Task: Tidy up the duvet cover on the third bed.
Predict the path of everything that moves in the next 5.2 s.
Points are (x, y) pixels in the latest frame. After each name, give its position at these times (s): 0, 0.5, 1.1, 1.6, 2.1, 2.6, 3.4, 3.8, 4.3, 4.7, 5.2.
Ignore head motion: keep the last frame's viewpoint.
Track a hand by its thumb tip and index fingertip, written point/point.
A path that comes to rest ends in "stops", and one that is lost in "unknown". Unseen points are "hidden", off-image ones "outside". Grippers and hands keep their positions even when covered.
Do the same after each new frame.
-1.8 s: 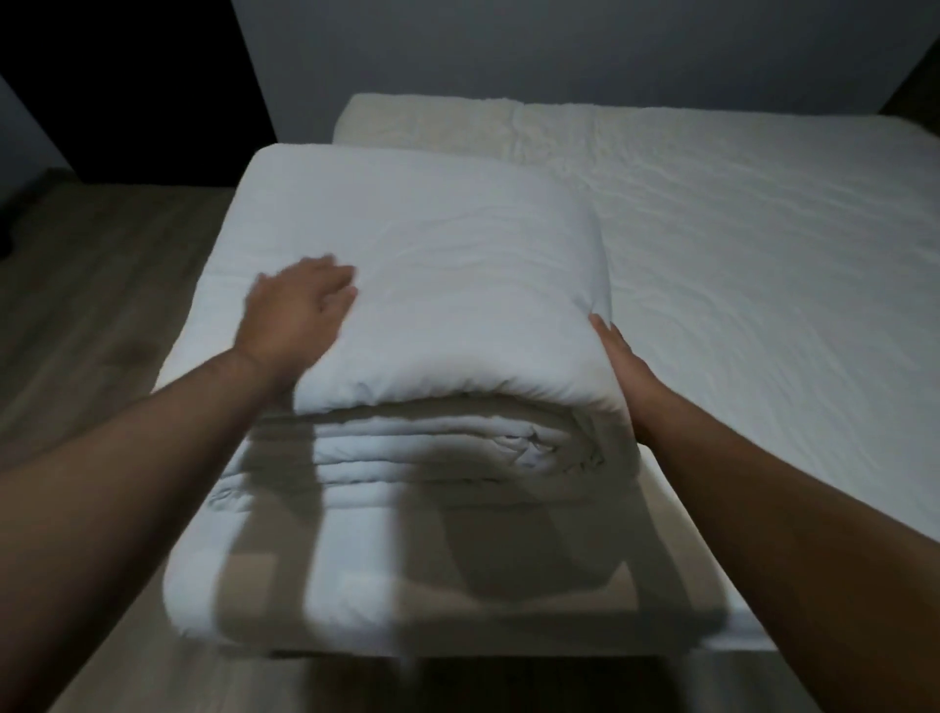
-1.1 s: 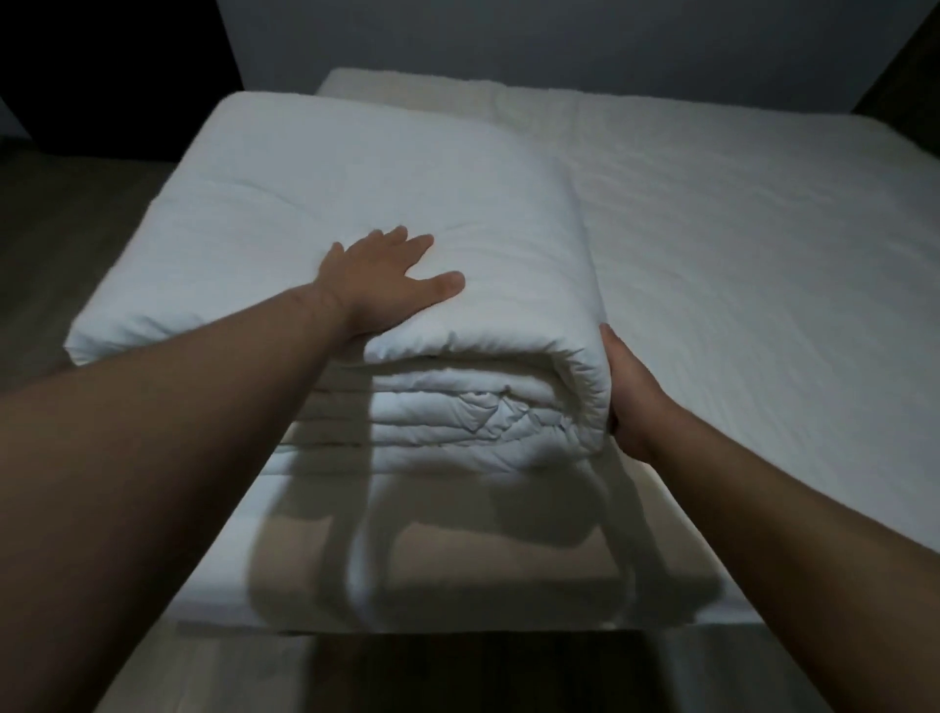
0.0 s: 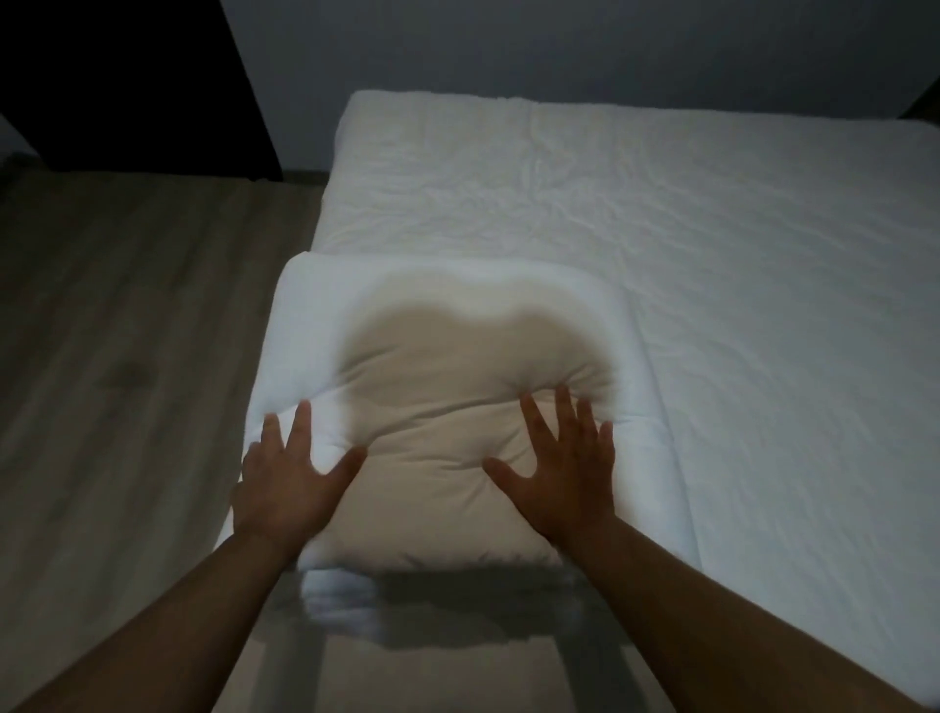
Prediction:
folded white duvet: (455, 426) (460, 403) (454, 423) (467, 412) (807, 378) outside outside outside outside outside outside
left hand: (360, 447)/(298, 402) (337, 345)/(284, 395) (335, 376)/(326, 393) (330, 368)/(322, 384) (592, 270)/(574, 311) outside outside outside outside outside outside
right hand: (489, 456)/(527, 395) (549, 367)/(577, 370) (570, 367)/(633, 375) (596, 362)/(634, 371) outside outside outside outside outside outside outside

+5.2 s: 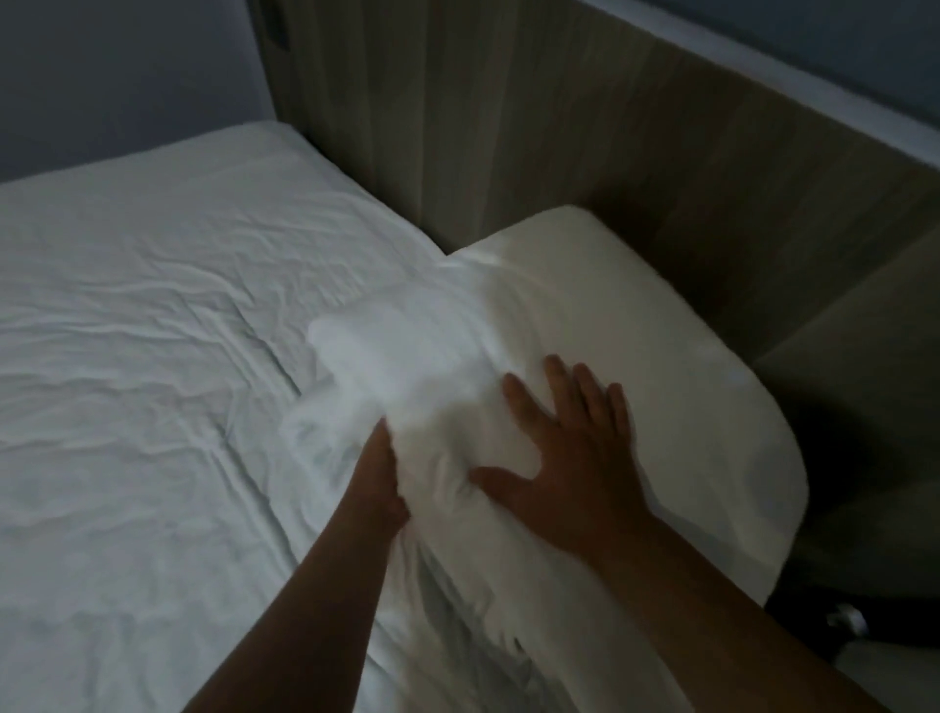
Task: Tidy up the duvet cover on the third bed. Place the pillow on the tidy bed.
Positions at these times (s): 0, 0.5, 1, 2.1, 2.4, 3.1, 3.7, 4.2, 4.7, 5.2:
folded white duvet: (551, 448) (537, 456) (551, 451) (550, 498) stops
left hand: (403, 424)/(437, 415) (376, 371)/(349, 317) (528, 353)/(526, 293) (481, 524)/(473, 399) outside/(358, 666) unknown
right hand: (477, 465)/(512, 370) (441, 477)/(479, 399) (558, 446)/(606, 389) (599, 535)/(630, 456) outside unknown

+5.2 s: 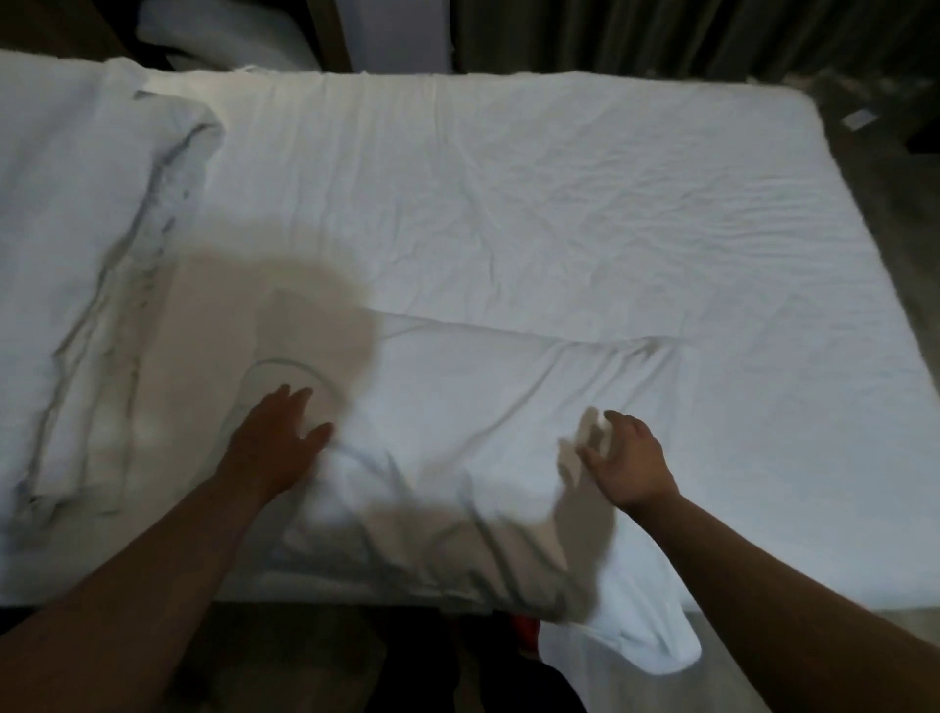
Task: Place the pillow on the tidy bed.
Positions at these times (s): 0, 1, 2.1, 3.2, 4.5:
white pillow: (455, 470) (356, 440) hidden hidden hidden
left hand: (326, 424)/(301, 385) (180, 411)/(124, 434) unknown
right hand: (577, 456)/(605, 429) (549, 369)/(601, 331) unknown

